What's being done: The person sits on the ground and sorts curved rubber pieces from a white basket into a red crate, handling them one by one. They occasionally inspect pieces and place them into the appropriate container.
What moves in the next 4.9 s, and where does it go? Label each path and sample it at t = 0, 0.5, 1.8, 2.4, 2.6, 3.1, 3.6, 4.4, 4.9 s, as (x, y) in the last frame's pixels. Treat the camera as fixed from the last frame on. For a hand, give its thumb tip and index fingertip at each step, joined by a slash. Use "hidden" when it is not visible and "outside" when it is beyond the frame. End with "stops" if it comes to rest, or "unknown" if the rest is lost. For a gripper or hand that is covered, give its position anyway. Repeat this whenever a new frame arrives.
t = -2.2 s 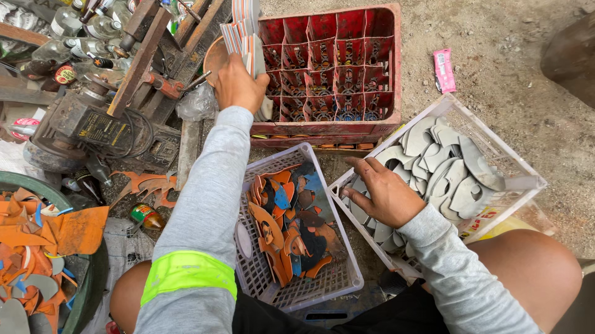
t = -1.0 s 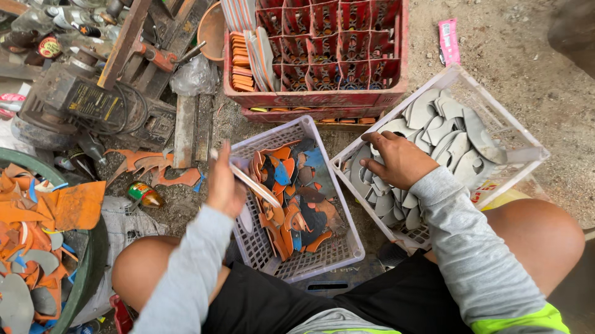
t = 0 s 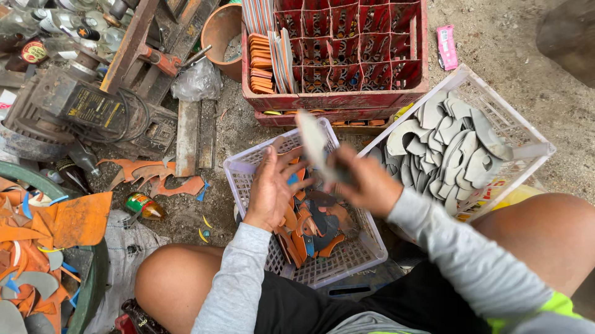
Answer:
stack of grey and orange curved pieces: (316, 147) (344, 48) (346, 64) stops
grey curved rubber piece: hidden hidden (393, 163) (337, 184) (329, 184) (325, 178) (328, 172) (317, 200) (243, 186)
grey curved rubber piece: hidden hidden (438, 110) (432, 109) (435, 107) (373, 187) (337, 165) (317, 189) hidden
left hand: (269, 152)/(286, 139) (257, 150)/(262, 144) (336, 198)/(329, 179) (332, 199)/(339, 194) (325, 195)/(333, 190) (308, 171)/(333, 182) (323, 179)/(333, 179) (304, 180)/(321, 196) (222, 159)/(223, 143)
right hand: (334, 186)/(331, 166) (347, 85)/(349, 63) (406, 166)/(403, 164) (413, 135)/(431, 117) (424, 130)/(430, 124) (401, 156)/(395, 151) (349, 170)/(354, 160) (336, 198)/(340, 185) (272, 207)/(258, 190)

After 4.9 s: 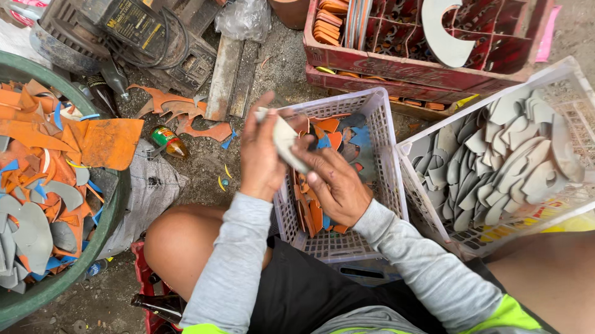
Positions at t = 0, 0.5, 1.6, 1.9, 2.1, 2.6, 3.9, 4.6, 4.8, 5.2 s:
grey curved rubber piece: (286, 144) (259, 149) (330, 173) (350, 179) (339, 166) (339, 159) (338, 170) (360, 139) (436, 31) outside
orange curved rubber piece: hidden hidden (388, 143) (358, 156) (361, 156) (345, 154) hidden hidden (418, 26) hidden
left hand: (270, 109)/(272, 91) (247, 112)/(253, 102) (325, 131)/(317, 124) (330, 133)/(327, 136) (324, 132)/(326, 133) (317, 134)/(330, 129) (322, 137)/(339, 123) (336, 122)/(352, 100) (336, 118)/(346, 99) (351, 137)/(355, 128)
right hand: (315, 173)/(302, 152) (330, 149)/(340, 148) (416, 163)/(409, 160) (370, 178)/(370, 171) (363, 183)/(362, 172) (362, 181)/(357, 156) (346, 230)/(334, 178) (371, 196)/(356, 161) (436, 108)/(422, 70) (428, 60)/(437, 23)

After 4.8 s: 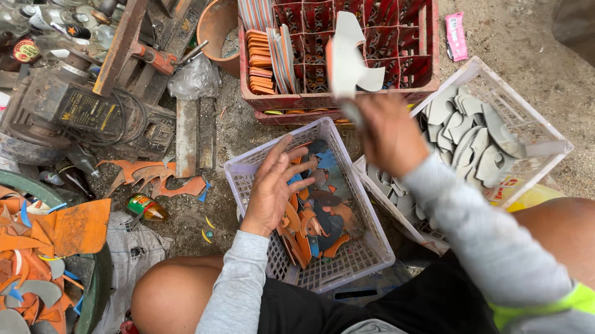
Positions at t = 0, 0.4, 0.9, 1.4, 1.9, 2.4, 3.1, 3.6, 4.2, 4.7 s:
grey curved rubber piece: (344, 70) (350, 38) (349, 51) (350, 60) stops
black curved rubber piece: hidden hidden hidden (326, 225) (331, 224) (350, 219) (594, 83) outside (576, 88) (401, 172)
pair of grey curved rubber pieces: hidden hidden hidden hidden hidden hidden (449, 152) (461, 148) (425, 156) (358, 205)
left hand: (283, 158)/(291, 137) (304, 169)/(309, 159) (306, 176)/(303, 165) (304, 223)/(303, 218) (343, 231)/(323, 220) (356, 200)/(358, 217) (446, 173)/(430, 164) (468, 158)/(447, 150) (420, 160)/(413, 152) (368, 195)/(369, 177)
right hand: (368, 128)/(345, 101) (354, 87)/(351, 57) (359, 95)/(359, 52) (382, 198)/(383, 177) (393, 190)/(391, 171) (372, 214)/(365, 186) (568, 107)/(573, 105) outside/(592, 114) (567, 107)/(562, 113) (412, 175)/(411, 167)

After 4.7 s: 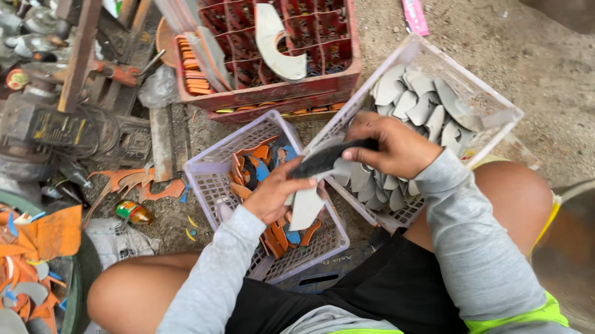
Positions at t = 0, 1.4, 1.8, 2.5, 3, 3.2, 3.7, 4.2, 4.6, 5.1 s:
black curved rubber piece: (330, 157) (261, 182) (260, 195) hidden hidden hidden hidden hidden hidden hidden
pair of grey curved rubber pieces: (310, 193) (266, 179) (264, 188) (255, 190) (251, 195) (257, 157) (274, 24) (276, 24) (273, 51) (273, 51)
grey curved rubber piece: hidden hidden hidden hidden hidden hidden hidden hidden (353, 160) (362, 133)
left hand: (313, 183)/(319, 165) (243, 163)/(253, 154) (240, 161)/(251, 148) (230, 163)/(249, 157) (224, 168)/(237, 170) (211, 159)/(239, 141) (213, 161)/(230, 151) (235, 161)/(249, 154) (274, 171)/(277, 166) (306, 184)/(310, 178)
right hand: (345, 159)/(347, 150) (283, 202)/(270, 178) (281, 221)/(264, 184) (291, 229)/(253, 210) (285, 240)/(252, 214) (290, 208)/(255, 182) (292, 71)/(276, 42) (293, 78)/(274, 41) (357, 114)/(359, 89) (361, 157)/(361, 154)

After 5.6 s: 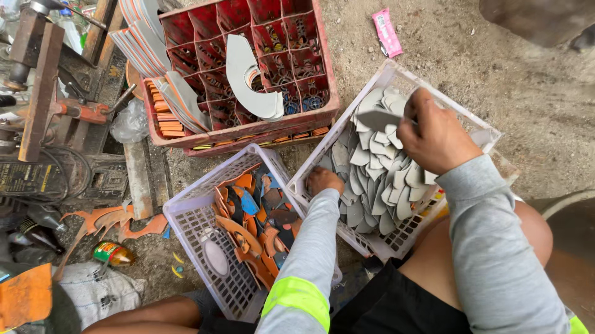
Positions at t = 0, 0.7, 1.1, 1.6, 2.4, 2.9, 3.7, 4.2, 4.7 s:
grey curved rubber piece: (383, 120) (287, 175) (248, 214) (204, 221) (151, 245) (170, 243) (259, 242) (244, 221) (226, 226)
grey curved rubber piece: (324, 169) (272, 181) (246, 215) (210, 220) (166, 242) hidden hidden hidden hidden
orange curved rubber piece with dark back: hidden hidden hidden hidden hidden (288, 219) (281, 226) (260, 213) (244, 217)
left hand: (336, 180)/(312, 168) (281, 195)/(277, 168) (229, 204)/(237, 190) (179, 203)/(181, 178) (167, 226)/(161, 200) (196, 220)/(189, 205) (252, 205)/(257, 201) (250, 205)/(256, 190) (216, 196)/(228, 181)
right hand: (403, 123)/(412, 114) (312, 211)/(306, 187) (281, 245)/(270, 221) (260, 249)/(252, 219) (298, 270)/(299, 259) (286, 238)/(288, 220) (278, 225)/(282, 211) (266, 230)/(260, 205) (259, 248)/(259, 233)

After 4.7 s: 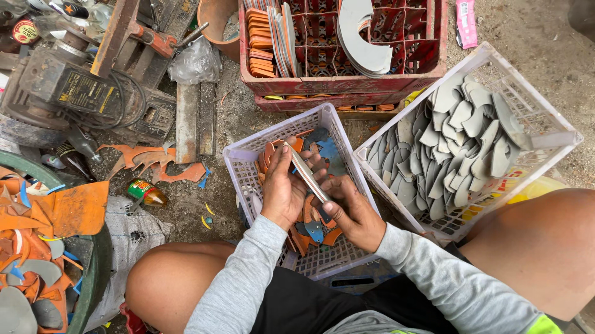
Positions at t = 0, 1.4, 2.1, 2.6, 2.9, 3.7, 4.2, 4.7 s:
grey curved rubber piece: (308, 174) (358, 13) (361, 46) stops
dark curved rubber piece: hidden hidden hidden hidden hidden hidden (311, 197) (332, 186)
left hand: (285, 148)/(294, 136) (281, 138)/(291, 124) (263, 140)/(271, 130) (274, 151)/(280, 143) (273, 155)/(277, 145) (269, 159)/(270, 148) (304, 179)/(297, 164) (323, 178)/(318, 187)
right hand: (326, 205)/(324, 191) (368, 53)/(373, 26) (365, 63)/(378, 38) (332, 248)/(328, 232) (339, 233)/(340, 222) (288, 181)/(294, 182) (324, 206)/(321, 195) (423, 132)/(419, 128)

